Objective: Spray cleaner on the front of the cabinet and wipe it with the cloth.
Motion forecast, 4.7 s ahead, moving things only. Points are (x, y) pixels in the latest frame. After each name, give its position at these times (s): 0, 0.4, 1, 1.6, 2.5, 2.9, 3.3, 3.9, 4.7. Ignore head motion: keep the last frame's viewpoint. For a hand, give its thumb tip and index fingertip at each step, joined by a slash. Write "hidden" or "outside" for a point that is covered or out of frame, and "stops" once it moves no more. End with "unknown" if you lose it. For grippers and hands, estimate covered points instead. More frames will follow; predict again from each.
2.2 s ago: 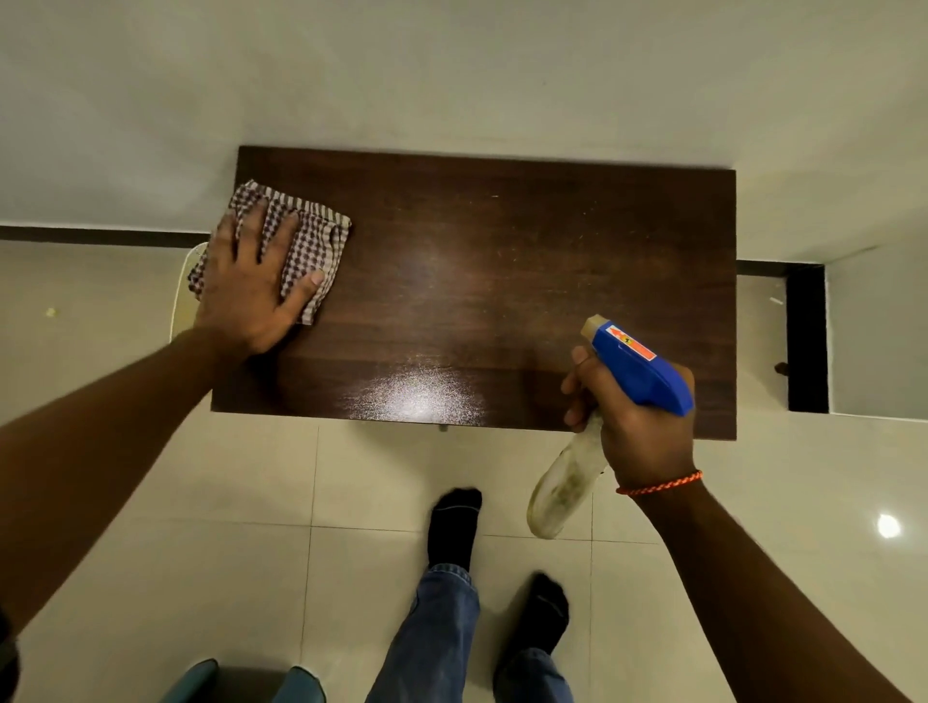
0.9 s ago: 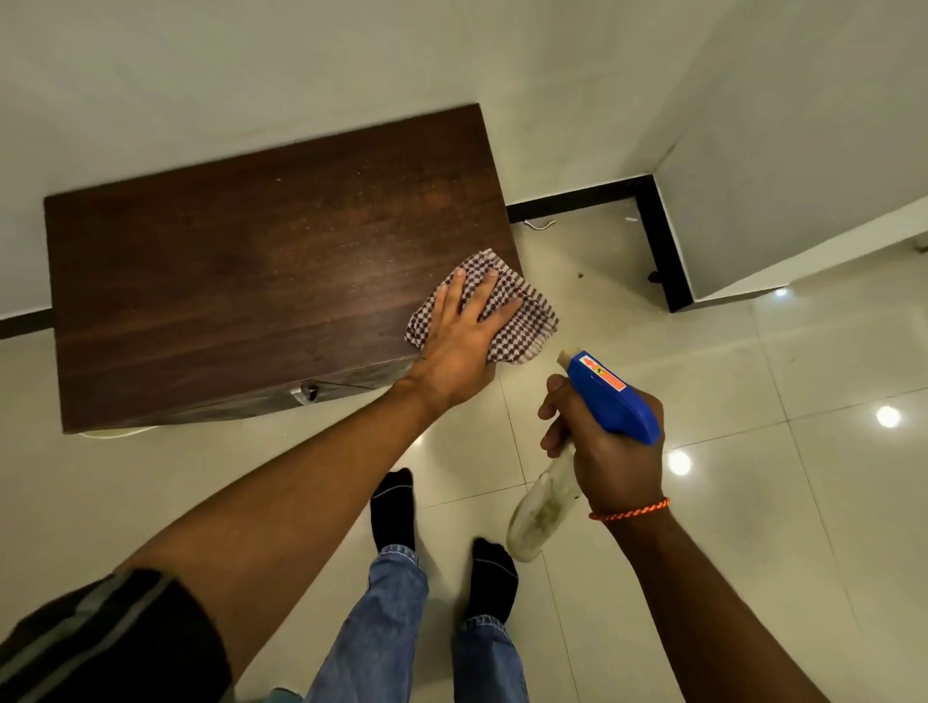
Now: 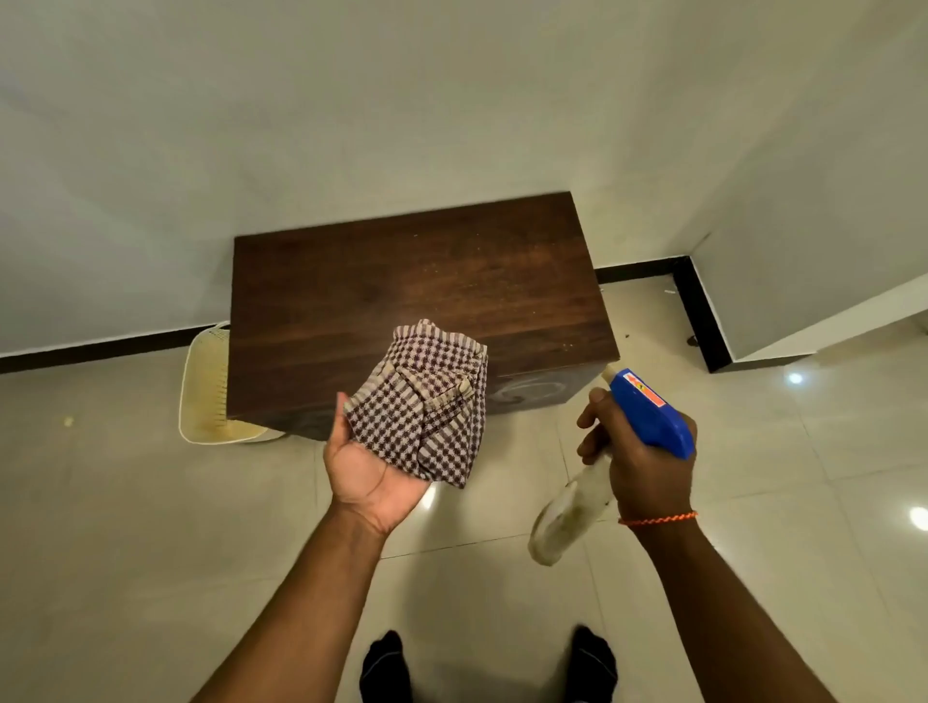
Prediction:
checkered cloth: (423, 403) (429, 427) (446, 472) (457, 470) (465, 480) (457, 473) stops
spray bottle with blue head: (612, 461) (565, 461) (577, 497) (602, 487) (584, 510) (579, 509) (578, 495) (568, 498) (557, 515)
left hand: (353, 397)/(419, 381) (392, 448)/(415, 423) (397, 499)/(433, 454) (416, 502)/(441, 445) (428, 500)/(449, 454) (415, 493)/(443, 454) (413, 494)/(442, 458) stops
right hand: (597, 395)/(588, 416) (557, 415)/(551, 429) (577, 452)/(579, 467) (609, 447)/(606, 459) (583, 461)/(588, 471) (577, 464)/(582, 469) (585, 452)/(582, 465) (568, 455)/(568, 465) (547, 467)/(557, 473)

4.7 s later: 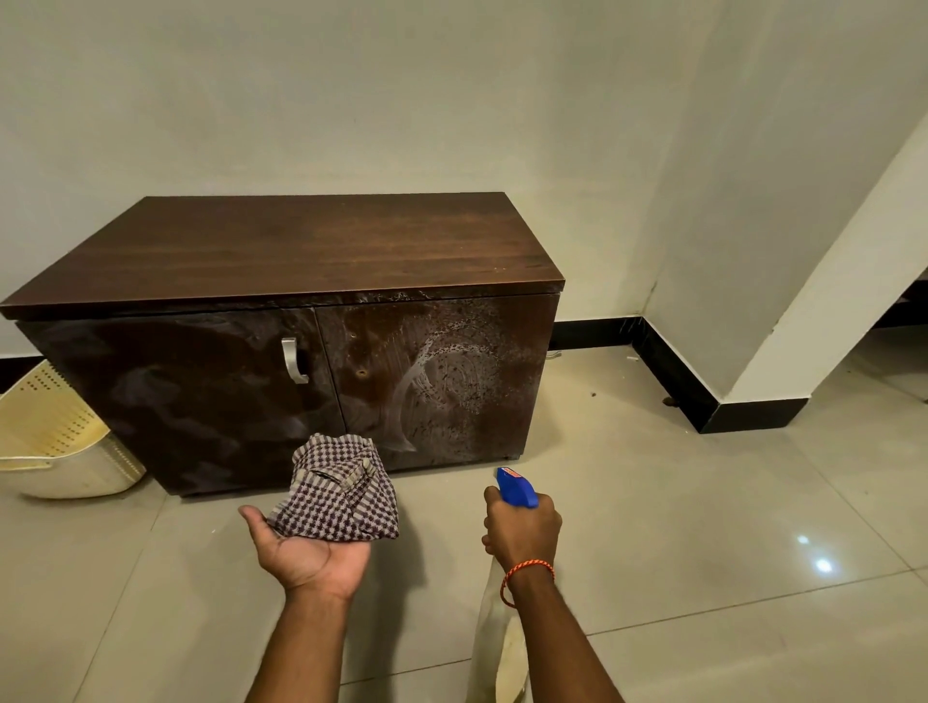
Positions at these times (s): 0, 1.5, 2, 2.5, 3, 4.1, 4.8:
checkered cloth: (338, 490) (527, 330) (491, 437) (484, 392) (512, 343) (492, 304) (496, 450)
spray bottle with blue head: (508, 577) (570, 487) (574, 483) (554, 477) (555, 472) (565, 475) (579, 486)
left hand: (258, 498)/(318, 462) (562, 387)/(556, 317) (490, 471)/(522, 437) (486, 428)/(521, 388) (518, 391)/(553, 349) (505, 357)/(533, 304) (495, 475)/(532, 457)
right hand: (488, 492)/(504, 500) (570, 418)/(562, 433) (565, 416)/(562, 433) (546, 410)/(539, 430) (549, 405)/(545, 416) (564, 411)/(557, 421) (578, 426)/(572, 433)

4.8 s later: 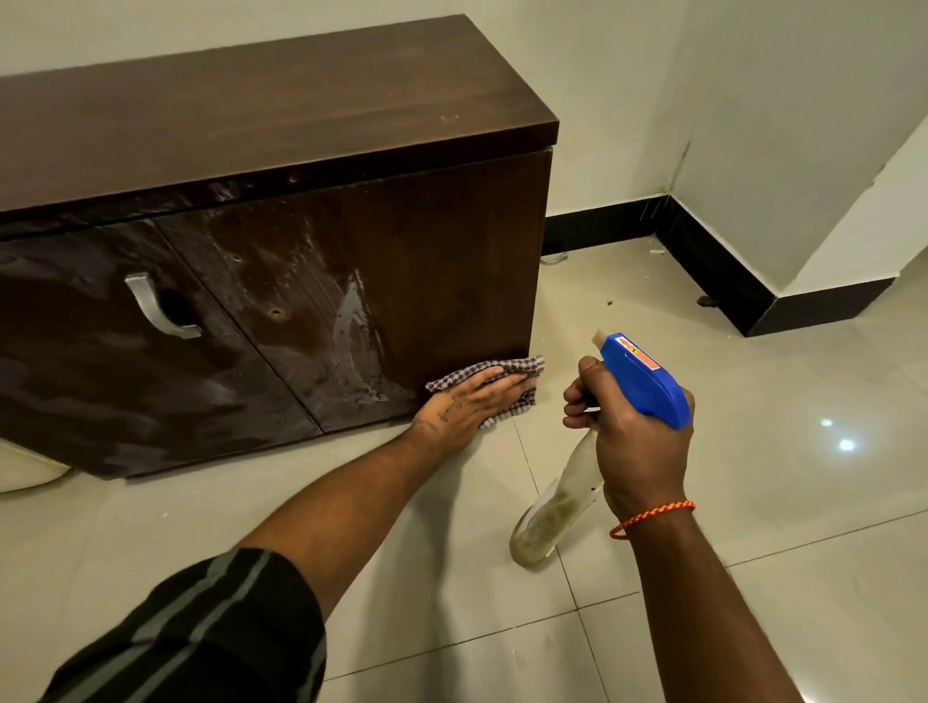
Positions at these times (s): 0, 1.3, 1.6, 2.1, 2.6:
checkered cloth: (490, 388) (398, 223) (468, 312) (457, 393) (506, 222)
spray bottle with blue head: (597, 445) (530, 453) (542, 451) (549, 451) (538, 438)
left hand: (491, 418)/(535, 394) (426, 297)/(463, 224) (477, 373)/(517, 312) (441, 407)/(495, 390) (500, 280)/(551, 210)
right hand: (592, 359)/(583, 371) (518, 358)/(511, 368) (531, 363)/(522, 377) (537, 369)/(530, 379) (530, 349)/(519, 362)

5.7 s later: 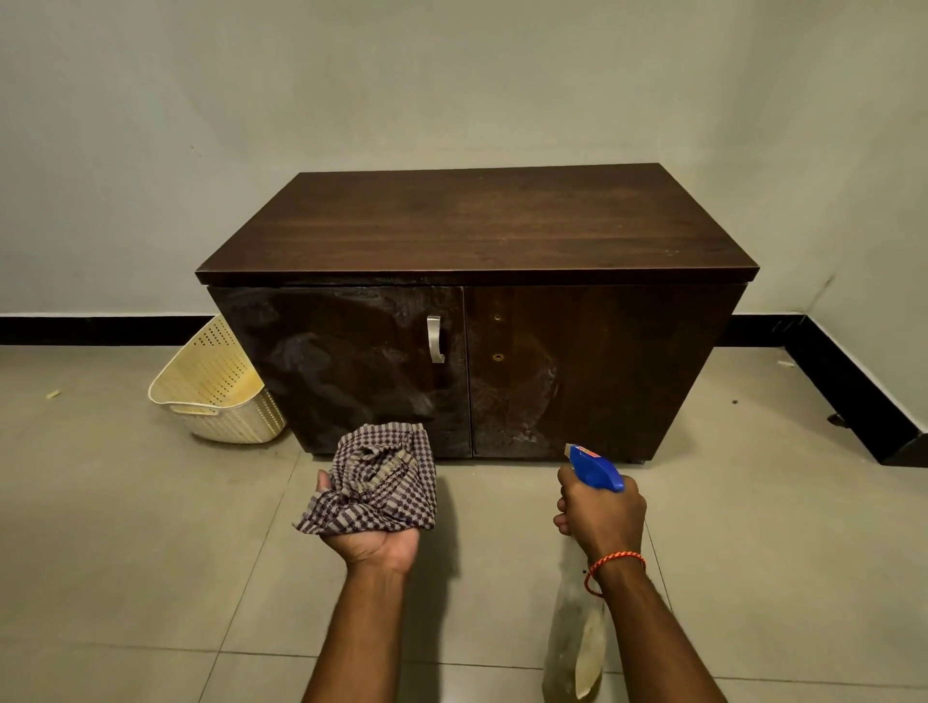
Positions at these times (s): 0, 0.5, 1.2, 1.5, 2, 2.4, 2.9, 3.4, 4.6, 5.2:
checkered cloth: (377, 481) (398, 359) (509, 436) (511, 437) (524, 363) (505, 459) (513, 383) (531, 338) (625, 439) (572, 383)
spray bottle with blue head: (584, 558) (593, 524) (597, 443) (593, 415) (618, 363) (615, 368) (617, 357) (630, 363) (688, 388) (659, 382)
left hand: (339, 466)/(363, 445) (447, 351)/(422, 369) (502, 470)/(541, 433) (500, 464)/(545, 445) (502, 382)/(560, 377) (491, 473)/(535, 468) (483, 397)/(541, 386) (506, 361)/(568, 357) (619, 452)/(654, 409) unknown
right hand: (566, 471)/(577, 479) (582, 445)/(581, 455) (587, 384)/(580, 400) (582, 357)/(574, 377) (605, 316)/(597, 330) (599, 319)/(591, 338) (607, 302)/(597, 321) (620, 308)/(610, 326) (685, 339)/(672, 352) unknown

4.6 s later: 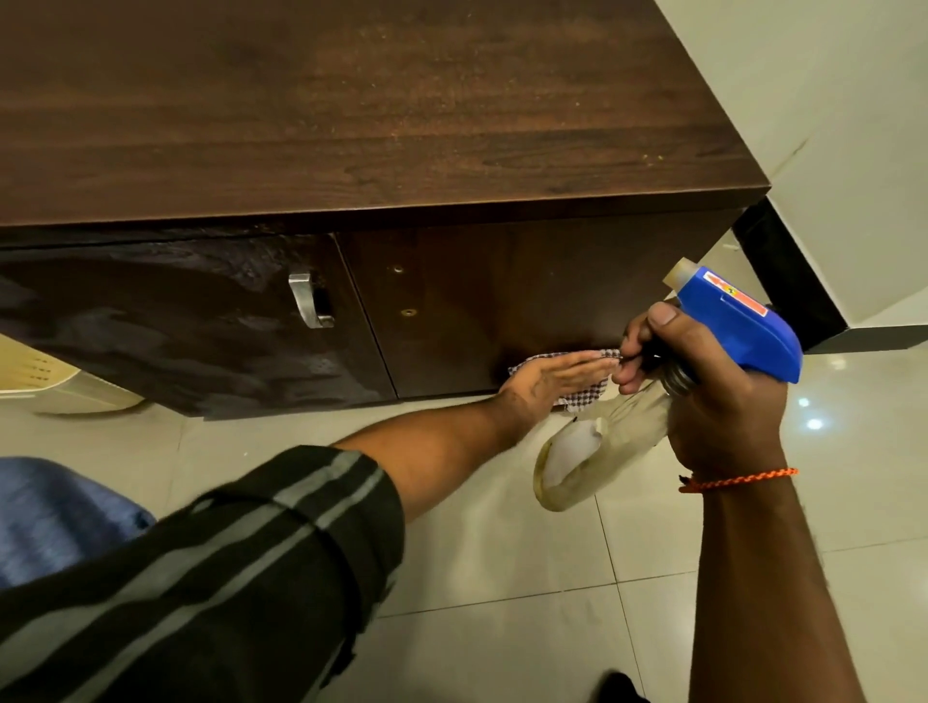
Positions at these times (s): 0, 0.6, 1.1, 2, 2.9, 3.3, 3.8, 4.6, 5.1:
checkered cloth: (568, 377) (507, 334) (424, 276) (439, 416) outside (24, 447) (51, 455) (45, 452) (152, 268)
spray bottle with blue head: (664, 387) (627, 385) (593, 384) (523, 408) (379, 420) (410, 461) (433, 495) (394, 456) (402, 436)

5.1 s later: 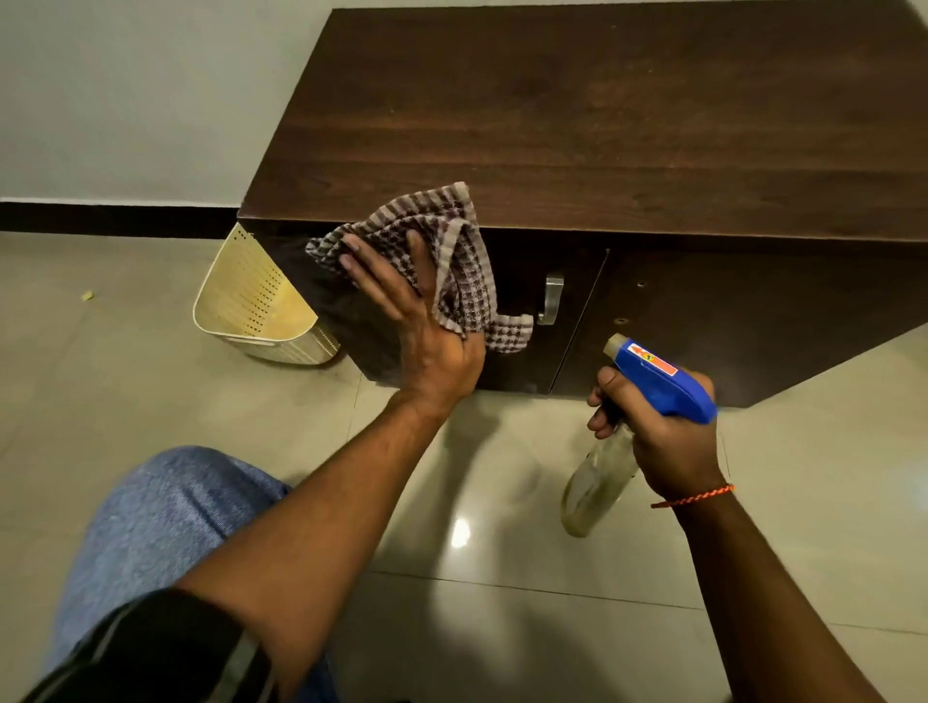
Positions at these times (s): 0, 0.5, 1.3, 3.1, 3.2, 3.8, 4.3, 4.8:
checkered cloth: (428, 261) (517, 302) (508, 390) hidden (502, 365) (510, 307) (502, 402) (471, 425)
spray bottle with blue head: (628, 432) (640, 419) (642, 428) hidden (635, 418) (602, 417) (624, 412) (566, 406)
left hand: (474, 291)/(423, 248) (533, 339)/(512, 276) (492, 406)/(534, 389) unknown

